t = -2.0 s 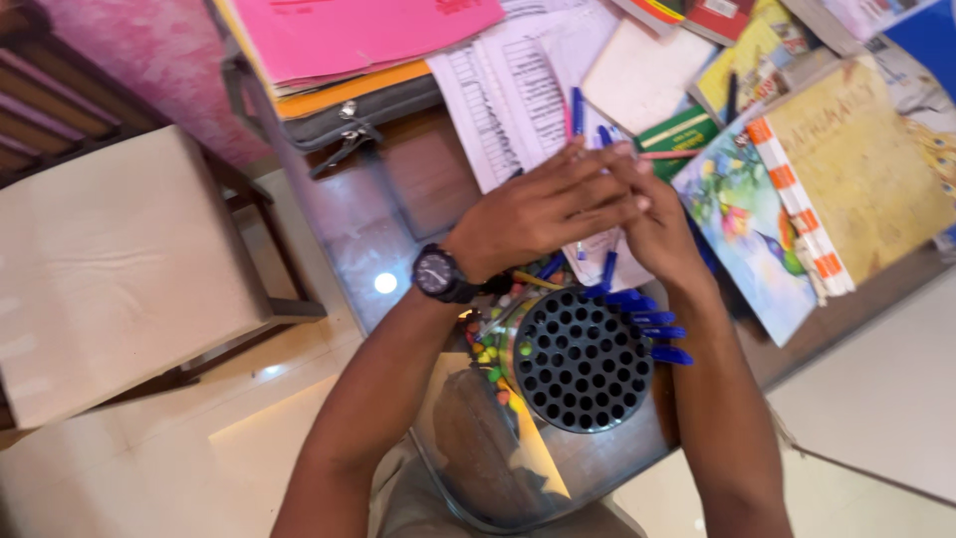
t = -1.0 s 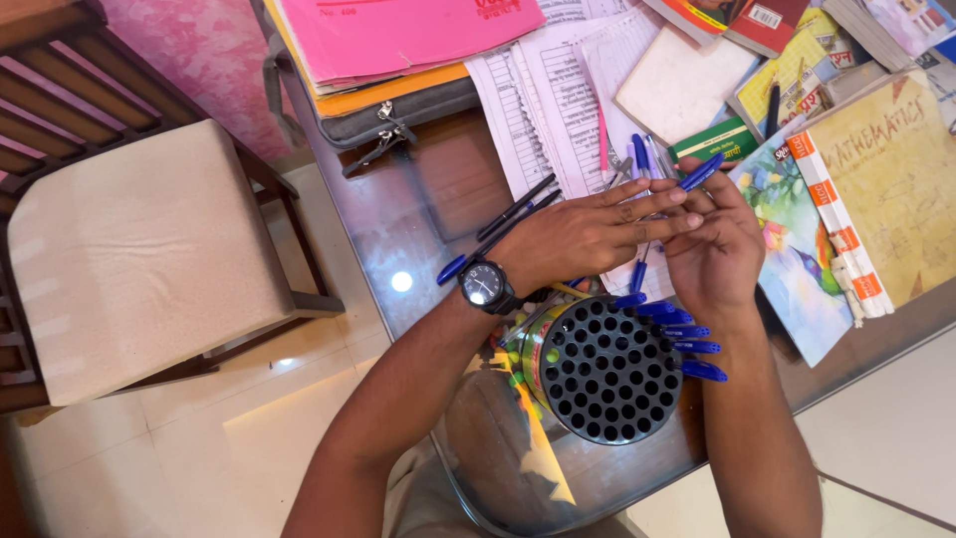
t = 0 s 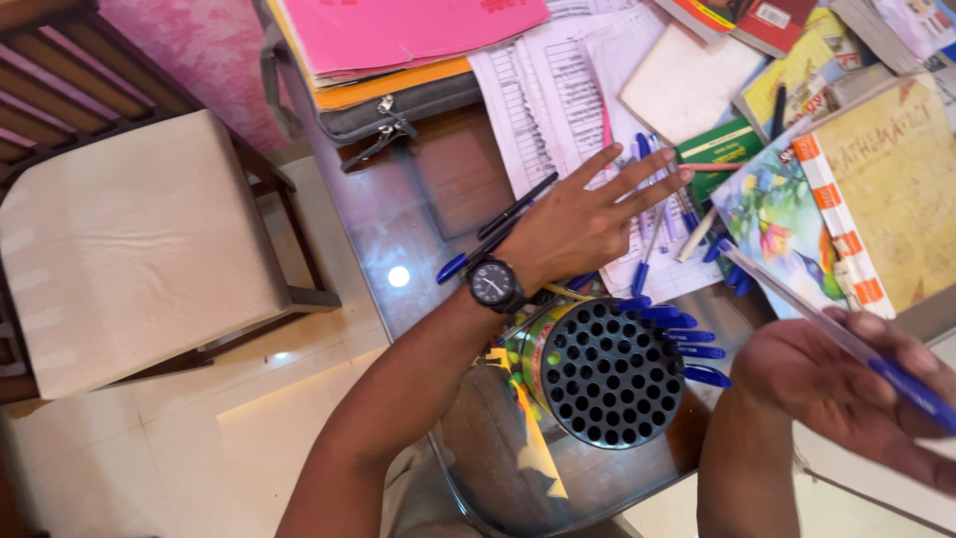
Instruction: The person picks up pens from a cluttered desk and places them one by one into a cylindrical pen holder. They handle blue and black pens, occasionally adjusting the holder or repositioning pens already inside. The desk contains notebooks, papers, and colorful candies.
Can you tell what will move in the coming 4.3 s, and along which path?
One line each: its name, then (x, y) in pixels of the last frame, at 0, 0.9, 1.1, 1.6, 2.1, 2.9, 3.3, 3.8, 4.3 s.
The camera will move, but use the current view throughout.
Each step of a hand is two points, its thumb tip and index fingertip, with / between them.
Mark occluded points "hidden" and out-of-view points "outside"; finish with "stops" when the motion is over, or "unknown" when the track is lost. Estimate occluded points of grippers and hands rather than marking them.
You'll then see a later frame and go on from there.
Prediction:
blue-capped clear ballpoint pen: (841, 335) (676, 312) (645, 309) (634, 315) (616, 313) stops
blue-capped clear ballpoint pen: (454, 266) (454, 266) (454, 266) (454, 266) (454, 266) hidden hidden hidden (546, 164)
black pen: (518, 205) (518, 205) (518, 205) (518, 205) (518, 205) (530, 193) (535, 187) (503, 189) hidden
left hand: (614, 223)/(622, 219) (633, 220)/(626, 219) (624, 219)/(623, 216) (620, 218)/(624, 214) (617, 217)/(618, 216) (554, 163)/(545, 163) (523, 206)/(514, 204) (526, 216)/(515, 208) (562, 162)/(550, 159)
right hand: (889, 374)/outside (710, 311)/(774, 297) (666, 313)/(706, 297) (626, 329)/(637, 310) (642, 346)/(646, 289) (698, 201)/(708, 174) (666, 218)/(672, 201) (653, 218)/(659, 204) (708, 189)/(708, 184)

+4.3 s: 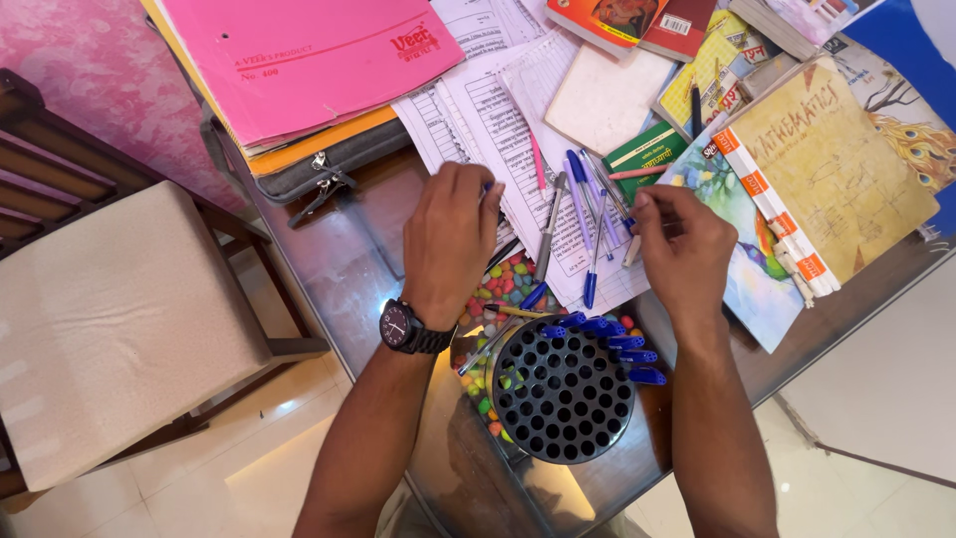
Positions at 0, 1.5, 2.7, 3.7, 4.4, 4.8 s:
blue-capped clear ballpoint pen: (484, 194) (623, 344) (571, 335) (568, 352) stops
blue-capped clear ballpoint pen: (587, 196) (587, 196) (587, 196) (587, 196) (569, 217) (554, 218)
left hand: (498, 190)/(487, 189) (576, 239)/(578, 223) (576, 241)/(575, 224) (551, 235)/(545, 207) (508, 192)/(492, 185) (557, 223)/(551, 211)
right hand: (641, 196)/(642, 191) (653, 335)/(684, 314) (583, 361)/(581, 332) (599, 207)/(604, 187) (569, 240)/(579, 209) (553, 237)/(558, 211)

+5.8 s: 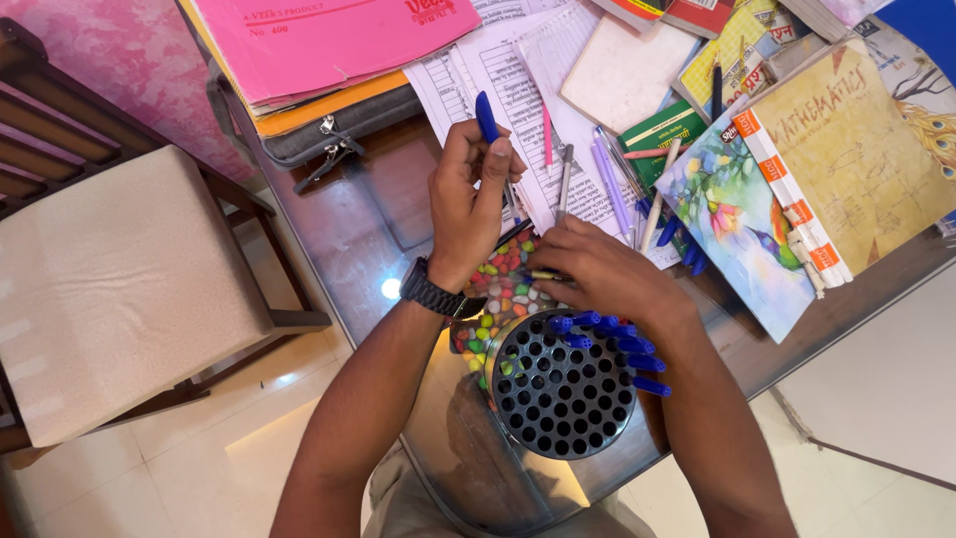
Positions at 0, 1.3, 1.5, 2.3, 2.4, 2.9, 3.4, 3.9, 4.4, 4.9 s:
blue-capped clear ballpoint pen: (497, 154) (563, 189) (567, 204) (556, 214) (556, 214) (552, 208) (559, 210) (609, 266) (773, 336) (640, 337)
blue-capped clear ballpoint pen: hidden (587, 186) (600, 203) (659, 373) (645, 371) (623, 363) stops
gold and black patterned pen: (550, 275) hidden hidden (617, 227) stops
left hand: (505, 142)/(506, 137) (571, 200)/(557, 179) (579, 214)/(571, 189) (571, 213)/(580, 196) (569, 214)/(578, 194) (574, 218)/(575, 192) (581, 221)/(582, 192) (601, 262)/(639, 229) (591, 241)/(609, 207) (583, 240)/(611, 210)
right hand: (541, 297)/(530, 271) (593, 210)/(599, 168) (614, 208)/(618, 180) (678, 359)/(712, 344) (651, 364)/(681, 346) (633, 362)/(647, 348) (624, 378)/(636, 356) (625, 290)/(634, 254) (877, 346)/(928, 321) (687, 331)/(716, 316)

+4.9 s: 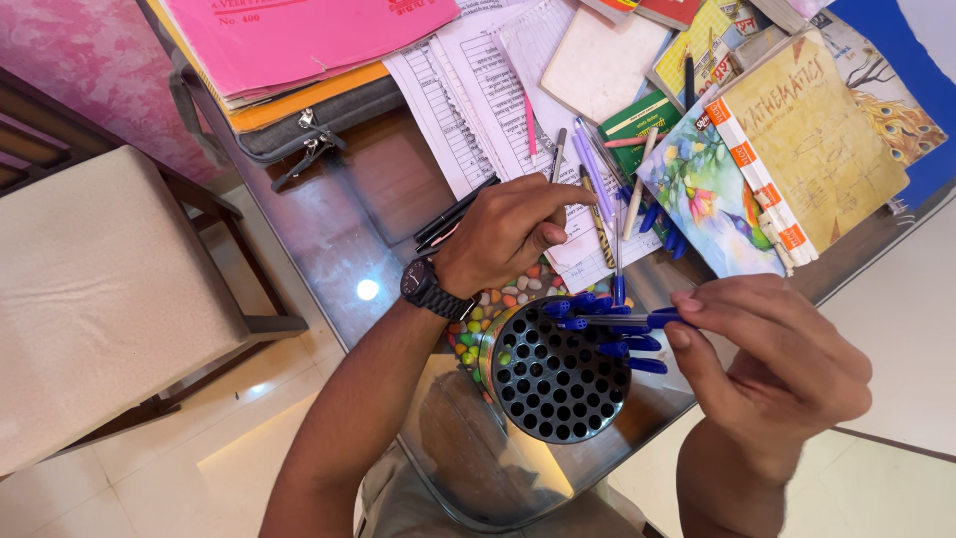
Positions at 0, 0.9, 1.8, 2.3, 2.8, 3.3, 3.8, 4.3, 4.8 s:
blue-capped clear ballpoint pen: (627, 320) (594, 319) (593, 323) (593, 323) hidden hidden hidden hidden hidden
blue-capped clear ballpoint pen: (618, 253) (618, 253) (618, 253) (618, 253) (618, 253) (622, 261) (687, 229) (685, 347) (641, 333)
left hand: (564, 229)/(592, 197) (566, 229)/(588, 195) (568, 229)/(589, 194) (574, 222)/(587, 183) (558, 184)/(550, 149) (575, 217)/(578, 194) (576, 220)/(578, 200) stops
right hand: (672, 312)/(700, 295) (597, 332)/(607, 303) (597, 340)/(611, 318) (634, 271)/(654, 234) (655, 187)/(673, 180) (605, 277)/(633, 255) (703, 243)/(713, 228) (776, 354)/(796, 329) (674, 324)/(701, 304)

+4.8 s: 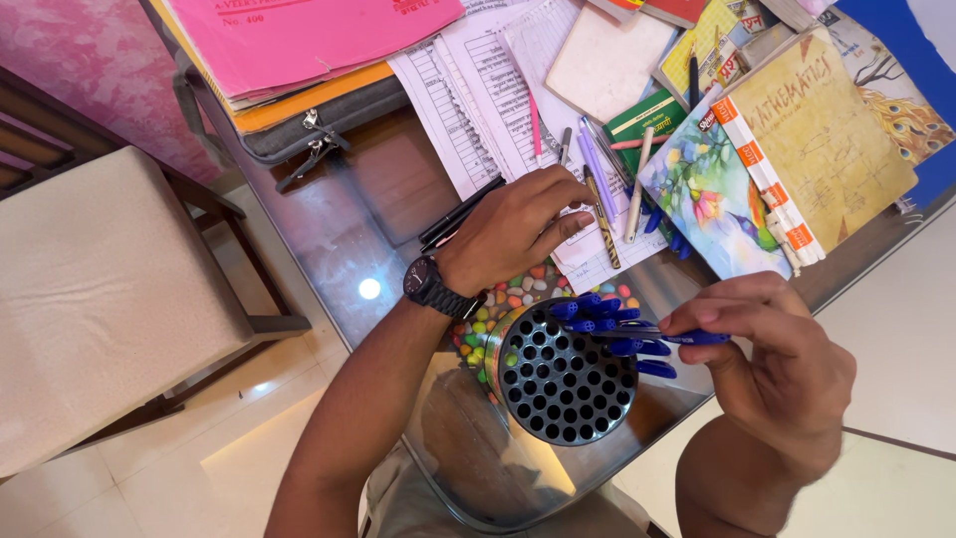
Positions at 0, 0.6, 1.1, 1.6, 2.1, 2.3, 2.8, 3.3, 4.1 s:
blue-capped clear ballpoint pen: (650, 335) (615, 345) (613, 346) (620, 348) hidden hidden hidden hidden hidden
left hand: (590, 223)/(589, 204) (589, 225)/(591, 205) (589, 225)/(592, 204) (588, 224)/(591, 199) (585, 243)/(609, 167) (582, 238)/(603, 177) (609, 202)/(639, 176) (598, 187)/(623, 178) (586, 138)/(590, 140)
right hand: (682, 326)/(709, 306) (635, 352)/(626, 335) (630, 358)/(631, 336) (652, 344)/(653, 307) (667, 218)/(687, 200) (659, 241)/(681, 237) (641, 288)/(698, 230) (625, 255)/(670, 182) (679, 278)/(681, 258)

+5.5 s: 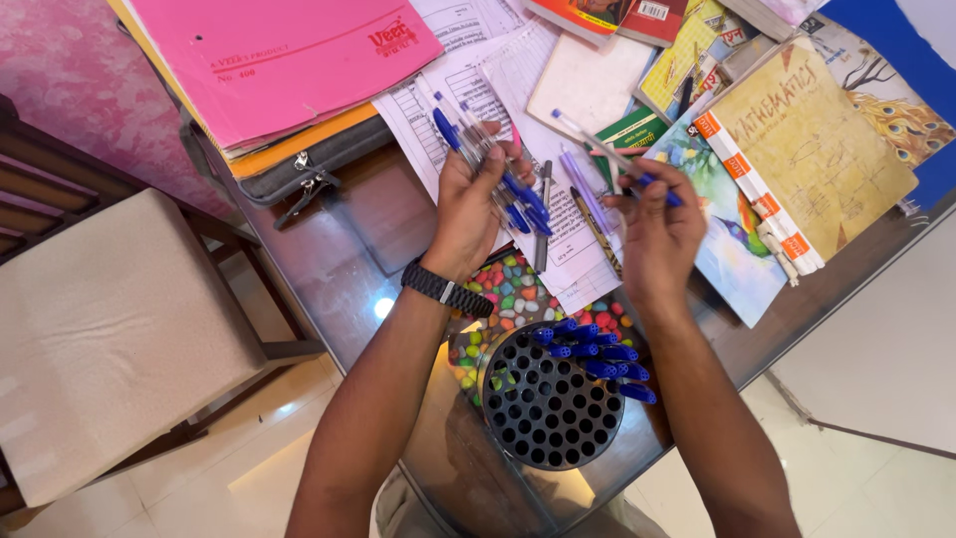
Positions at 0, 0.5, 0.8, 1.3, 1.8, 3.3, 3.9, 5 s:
blue-capped clear ballpoint pen: (615, 157) (754, 300) (656, 383) (605, 368) (571, 365) stops
bunch of blue ballpoint pens: (493, 167) (492, 159) (498, 162) (502, 165) (506, 166) (519, 176) (525, 165) (542, 209)
blue-capped clear ballpoint pen: hidden hidden hidden hidden hidden (581, 163) (637, 212) (677, 211)
left hand: (496, 147)/(499, 129) (500, 150)/(508, 123) (508, 158)/(517, 127) (512, 165)/(526, 132) (518, 168)/(533, 134) (540, 174)/(554, 137) (529, 182)/(541, 128) (568, 206)/(572, 170)
right hand: (657, 182)/(638, 166) (863, 312)/(884, 267) (717, 401)/(750, 362) (618, 364)/(657, 344) (573, 379)/(587, 359) (609, 215)/(619, 186) (696, 191)/(704, 167) (731, 195)/(763, 165)

